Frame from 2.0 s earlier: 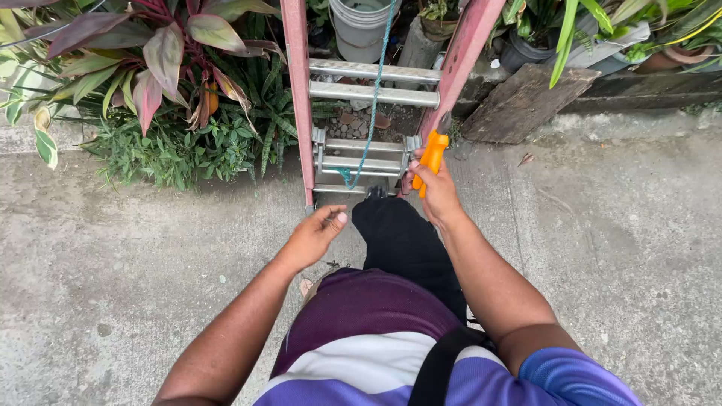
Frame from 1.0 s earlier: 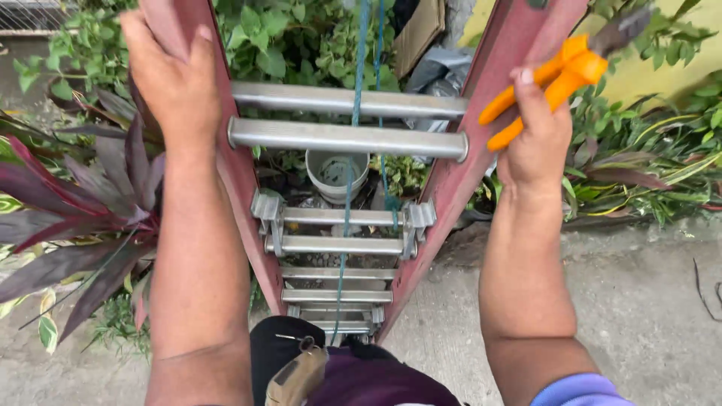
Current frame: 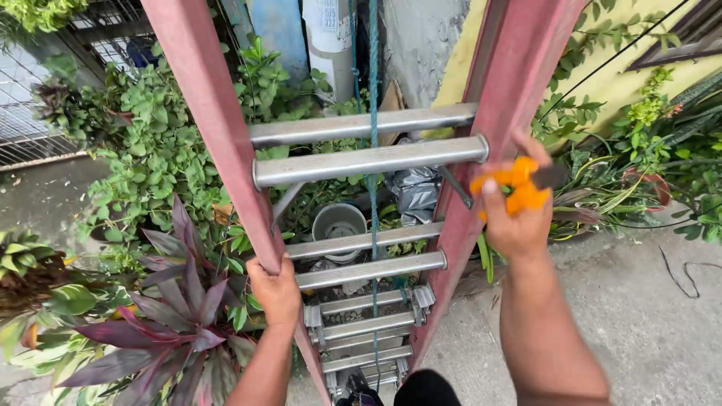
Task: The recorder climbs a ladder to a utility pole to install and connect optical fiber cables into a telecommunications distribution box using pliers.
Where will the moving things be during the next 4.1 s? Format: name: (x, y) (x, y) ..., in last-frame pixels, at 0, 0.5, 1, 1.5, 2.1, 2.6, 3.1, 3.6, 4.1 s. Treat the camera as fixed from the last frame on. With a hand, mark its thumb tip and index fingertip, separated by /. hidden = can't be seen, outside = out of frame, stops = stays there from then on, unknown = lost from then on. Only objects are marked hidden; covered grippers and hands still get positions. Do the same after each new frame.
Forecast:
orange-handled cutting pliers: (522, 185) (417, 5) (367, 117) (361, 159) (356, 116) outside outside outside hidden
thin black fiber optic cable: (615, 56) (615, 56) (615, 56) (615, 56) (615, 56) (615, 56) (615, 56) outside hidden
left hand: (286, 255)/(270, 258) (288, 271)/(274, 272) (288, 308)/(266, 303) outside (307, 43)/(252, 27) (306, 74)/(257, 57) (315, 131)/(281, 115) outside unknown
right hand: (488, 184)/(519, 139) outside (350, 139)/(365, 117) (350, 175)/(359, 150) (344, 132)/(339, 101) outside outside outside outside

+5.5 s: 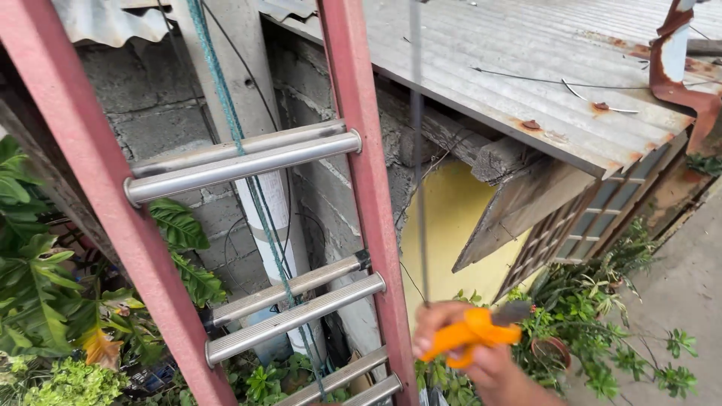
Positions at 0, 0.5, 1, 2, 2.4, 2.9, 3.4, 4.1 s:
orange-handled cutting pliers: (479, 329) (335, 268) (345, 267) (311, 246) (296, 256) (294, 258) (297, 258) (304, 259)
thin black fiber optic cable: (423, 242) (313, 221) (314, 246) (269, 228) (264, 240) (270, 243) (271, 246) (277, 389)
right hand: (491, 351)/(446, 350) (335, 283)/(321, 293) (348, 281)/(343, 304) (339, 269)/(318, 255) (330, 274)/(293, 250) (327, 274)/(302, 268) (320, 273)/(301, 245) (313, 277)/(314, 264)

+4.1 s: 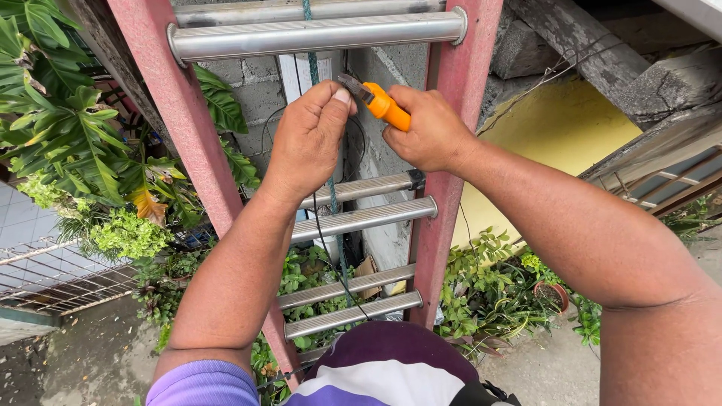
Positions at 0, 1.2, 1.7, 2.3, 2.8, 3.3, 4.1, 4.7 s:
orange-handled cutting pliers: (380, 103) (379, 241) (382, 101) (358, 11) (339, 22) (322, 33) (334, 180) (343, 239)
thin black fiber optic cable: (320, 231) (388, 288) hidden hidden hidden hidden hidden hidden
left hand: (343, 96)/(349, 116) (258, 26)/(215, 38) (290, 74)/(221, 49) (303, 79)/(233, 61) (305, 74)/(237, 54) (305, 99)/(236, 78) outside (301, 130)/(234, 112)
right hand: (385, 127)/(389, 112) (389, 263)/(389, 245) (371, 144)/(365, 82) (345, 11)/outside unknown

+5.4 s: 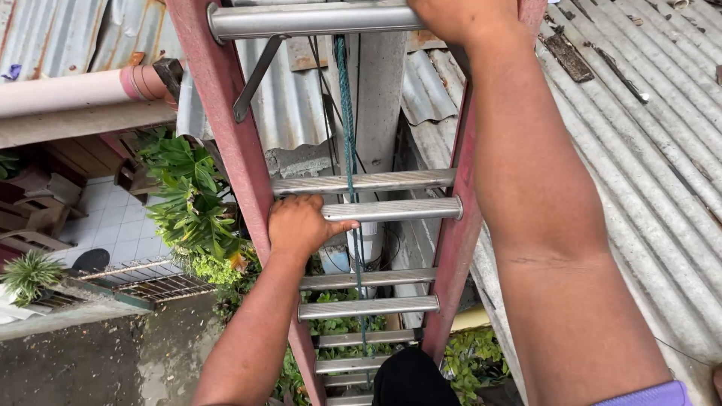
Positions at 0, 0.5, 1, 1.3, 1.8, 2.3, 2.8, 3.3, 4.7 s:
orange-handled cutting pliers: (385, 187) (380, 18) (388, 59) (373, 39) (368, 33) outside outside hidden hidden
left hand: (359, 232)/(316, 215) (350, 262)/(313, 244) outside outside outside outside outside outside unknown

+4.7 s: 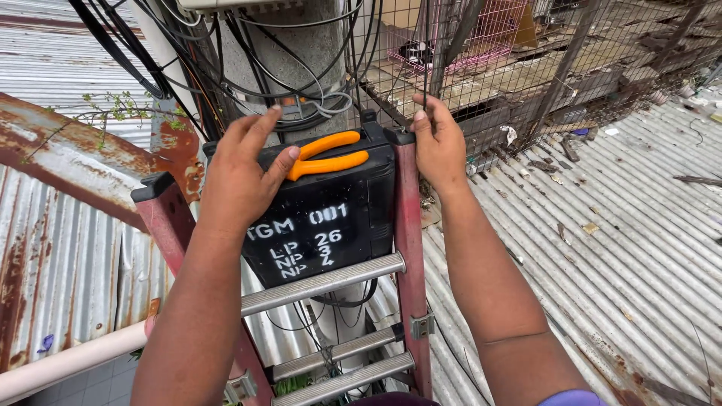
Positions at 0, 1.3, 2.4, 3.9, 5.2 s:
thin black fiber optic cable: (425, 96) (437, 92) (405, 198) (396, 231) (310, 220)
gray hinged distribution box lid: (231, 3) outside outside stops
left hand: (295, 148)/(280, 117) outside (386, 305)/(401, 325) unknown
right hand: (417, 113)/(415, 97) (433, 112)/(434, 94) (410, 128)/(412, 96) (403, 171)/(423, 132) (302, 163)/(289, 125)

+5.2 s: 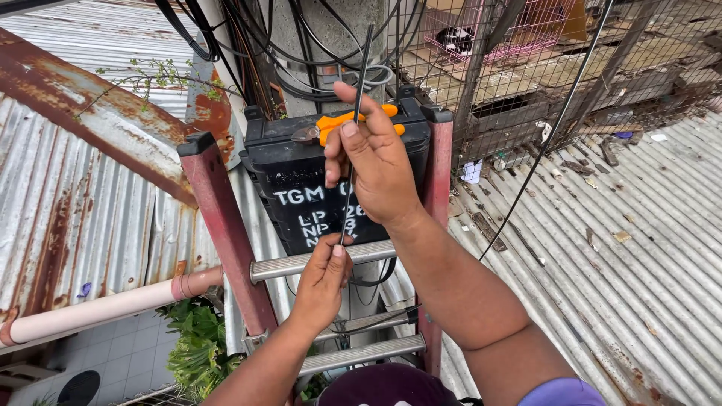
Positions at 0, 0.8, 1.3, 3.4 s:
thin black fiber optic cable: (349, 186) (432, 74) (404, 86) (269, 131)
left hand: (339, 249)/(350, 243) (347, 231)/(350, 215) (370, 73)/(372, 63) unknown
right hand: (351, 126)/(340, 88) (437, 86)/(429, 55) (429, 103)/(421, 92) (185, 173)/(158, 162)

